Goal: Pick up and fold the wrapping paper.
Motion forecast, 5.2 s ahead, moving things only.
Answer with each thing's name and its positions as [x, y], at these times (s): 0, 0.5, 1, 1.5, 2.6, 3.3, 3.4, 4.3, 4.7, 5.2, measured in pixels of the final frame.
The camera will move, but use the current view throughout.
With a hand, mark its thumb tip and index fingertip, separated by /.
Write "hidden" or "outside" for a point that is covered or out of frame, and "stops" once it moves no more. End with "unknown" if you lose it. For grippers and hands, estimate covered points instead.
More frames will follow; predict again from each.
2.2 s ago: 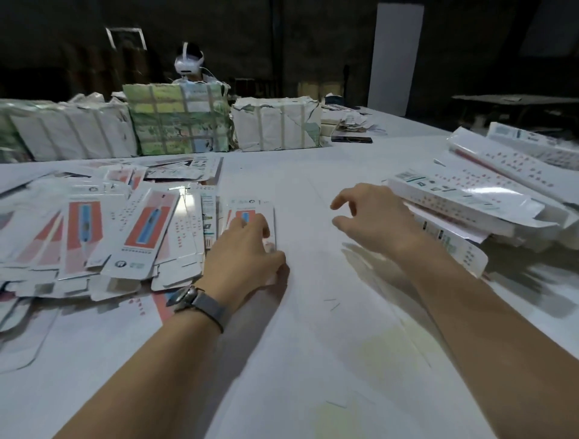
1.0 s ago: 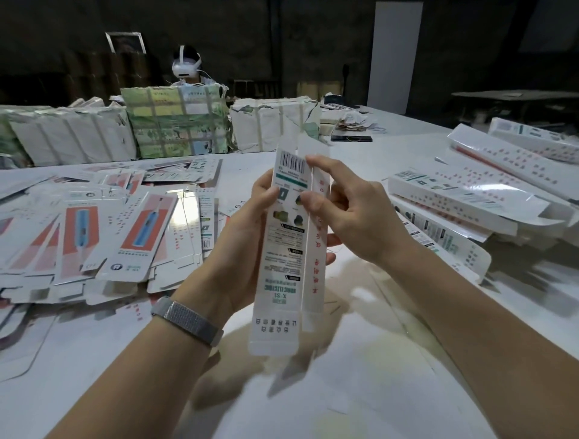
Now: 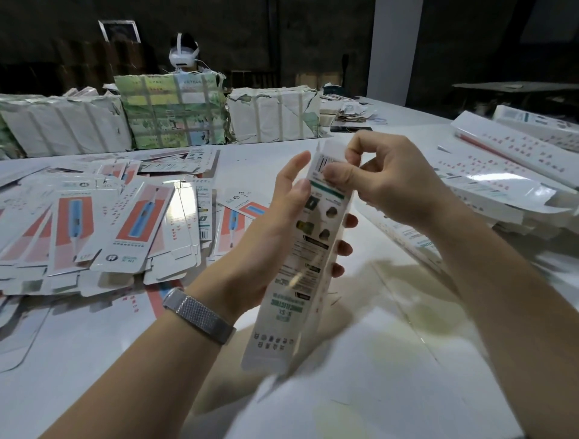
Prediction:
white and red toothbrush carton: [301, 258] [302, 262] [306, 261] [309, 266] [311, 274] [302, 257] [299, 241] [429, 205] [430, 219] [430, 219]
white and red toothbrush carton: [230, 231] [230, 231] [230, 231] [230, 231] [230, 231] [230, 231] [230, 231] [230, 231] [226, 238] [214, 246]
white and red toothbrush carton: [253, 208] [253, 208] [253, 208] [253, 208] [253, 208] [253, 208] [253, 208] [253, 208] [253, 208] [282, 193]
left hand: [312, 182]/[316, 165] [292, 192]/[303, 151] [293, 184]/[301, 154] [298, 186]/[294, 145] [307, 186]/[318, 156] [280, 164]/[289, 144] [271, 159]/[276, 127] [293, 247]/[285, 223] [260, 241]/[270, 211] [246, 218]/[248, 185]
right hand: [323, 164]/[356, 170] [318, 155]/[331, 139] [322, 162]/[313, 168] [328, 149]/[328, 175] [330, 164]/[325, 178] [337, 137]/[302, 138] [313, 156]/[298, 135] [400, 195]/[379, 176] [348, 193]/[339, 173] [313, 194]/[307, 179]

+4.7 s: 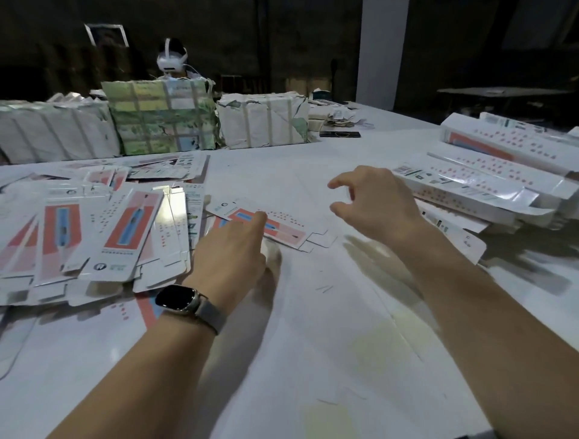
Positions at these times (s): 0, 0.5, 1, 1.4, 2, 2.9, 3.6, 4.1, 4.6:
white and red toothbrush carton: [215, 244] [203, 253] [175, 174] [188, 111] [294, 152] [288, 172] [320, 226] [269, 241] [281, 253]
white and red toothbrush carton: [270, 226] [269, 200] [266, 214] [267, 202] [289, 252] stops
left hand: [250, 247]/[259, 217] [235, 225]/[237, 192] [180, 197]/[159, 154] [188, 183]/[173, 125] [272, 220]/[298, 167] [303, 214]/[292, 151] [276, 175]/[304, 170] [273, 184]/[300, 181] [289, 186]/[302, 181]
right hand: [334, 198]/[326, 179] [301, 200]/[295, 185] [298, 203]/[290, 189] [291, 197]/[286, 182] [311, 176]/[290, 163] [311, 164]/[284, 155] [301, 183]/[290, 163] [294, 186]/[291, 149] [317, 155]/[329, 178]

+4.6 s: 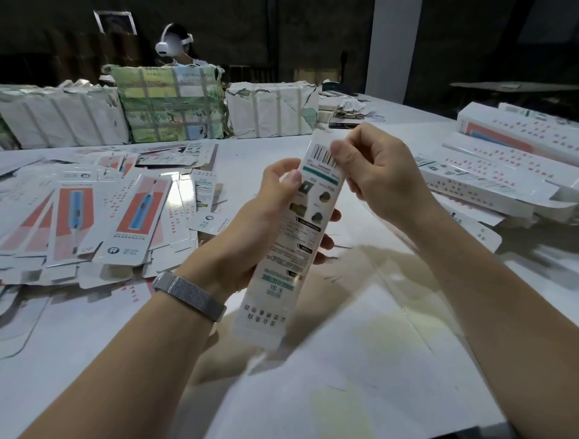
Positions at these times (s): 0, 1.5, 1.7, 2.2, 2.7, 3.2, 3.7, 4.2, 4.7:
white and red toothbrush carton: [294, 237] [301, 264] [301, 264] [297, 271] [295, 255] [331, 189] [436, 198] [452, 197] [452, 197]
white and red toothbrush carton: [215, 224] [215, 224] [215, 224] [215, 224] [215, 224] [215, 224] [215, 224] [280, 177] [304, 196]
left hand: [303, 171]/[315, 167] [308, 183]/[309, 134] [308, 185]/[314, 134] [302, 192]/[320, 156] [284, 184]/[294, 151] [279, 149]/[265, 135] [303, 237]/[303, 216] [267, 179]/[278, 166] [284, 157]/[307, 139]
right hand: [331, 140]/[343, 164] [328, 158]/[327, 163] [325, 168]/[320, 163] [332, 167]/[330, 171] [325, 143]/[294, 154] [303, 186]/[298, 148] [400, 186]/[388, 179] [349, 160]/[344, 147] [324, 152]/[346, 100]

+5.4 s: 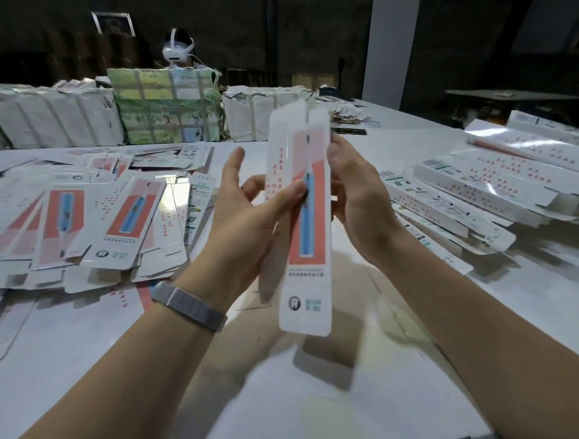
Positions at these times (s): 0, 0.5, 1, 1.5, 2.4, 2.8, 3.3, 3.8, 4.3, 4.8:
white and red toothbrush carton: [300, 217] [296, 232] [307, 239] [301, 247] [290, 233] [299, 246] [304, 259] [306, 277] [302, 278] [291, 272]
left hand: [302, 187]/[256, 145] [279, 173]/[323, 180] [288, 167]/[340, 199] [299, 169]/[343, 211] [290, 174]/[263, 137] [286, 173]/[274, 147] [297, 183]/[295, 165] [316, 203]/[305, 158] [319, 208]/[313, 161] [298, 193]/[300, 160]
right hand: [325, 144]/[300, 131] [304, 173]/[300, 136] [315, 143]/[334, 165] [329, 142]/[341, 168] [305, 171]/[300, 135] [304, 171]/[294, 153] [316, 176]/[317, 158] [312, 169]/[319, 173] [319, 171]/[321, 176] [323, 160]/[303, 169]

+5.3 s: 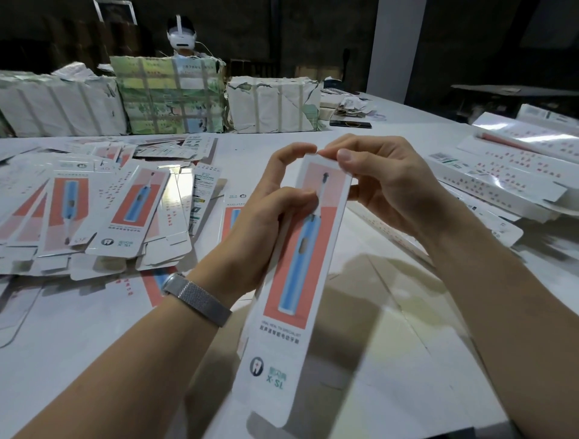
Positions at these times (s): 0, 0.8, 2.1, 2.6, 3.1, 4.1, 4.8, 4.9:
white and red toothbrush carton: [297, 267] [319, 212] [421, 203] stops
white and red toothbrush carton: [233, 222] hidden [237, 232] [293, 213] [300, 231] [301, 237] [313, 251] [313, 255]
left hand: [314, 194]/[319, 154] [291, 161]/[267, 138] [263, 197]/[277, 148] [288, 221]/[317, 154] [294, 174]/[329, 164] [283, 175]/[289, 136] [301, 172]/[292, 131] [306, 175]/[304, 137]
right hand: [337, 153]/[321, 164] [298, 169]/[305, 118] [313, 179]/[307, 156] [320, 158]/[320, 117] [312, 151]/[329, 157] [303, 172]/[300, 138] [326, 158]/[330, 143] [335, 138]/[336, 153]

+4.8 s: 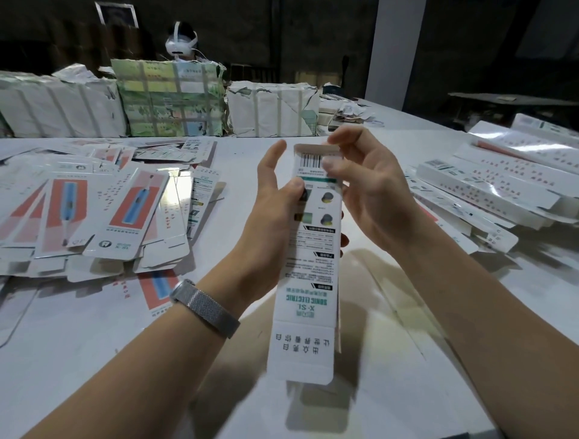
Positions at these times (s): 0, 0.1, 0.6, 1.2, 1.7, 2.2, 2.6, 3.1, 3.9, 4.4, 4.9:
white and red toothbrush carton: [310, 255] [310, 259] [312, 265] [297, 262] [309, 223] [476, 186] [457, 187] stops
white and red toothbrush carton: [128, 210] [128, 210] [128, 210] [128, 210] [128, 210] [128, 210] [128, 210] [169, 245] [286, 203] [289, 218] [303, 224]
left hand: [299, 177]/[291, 137] [304, 180]/[303, 143] [322, 189]/[317, 147] [303, 183]/[309, 156] [279, 155]/[264, 117] [291, 164]/[299, 134] [278, 194]/[287, 181] [198, 217]/[196, 184] [294, 194]/[303, 164] [290, 171]/[284, 153] [294, 176]/[277, 144]
right hand: [324, 164]/[328, 149] [333, 144]/[333, 159] [332, 155]/[331, 170] [338, 148]/[315, 163] [289, 193]/[292, 141] [431, 177]/[430, 174] [319, 191]/[308, 182] [277, 226]/[264, 225] [303, 175]/[306, 137] [298, 169]/[286, 144] [309, 177]/[296, 140]

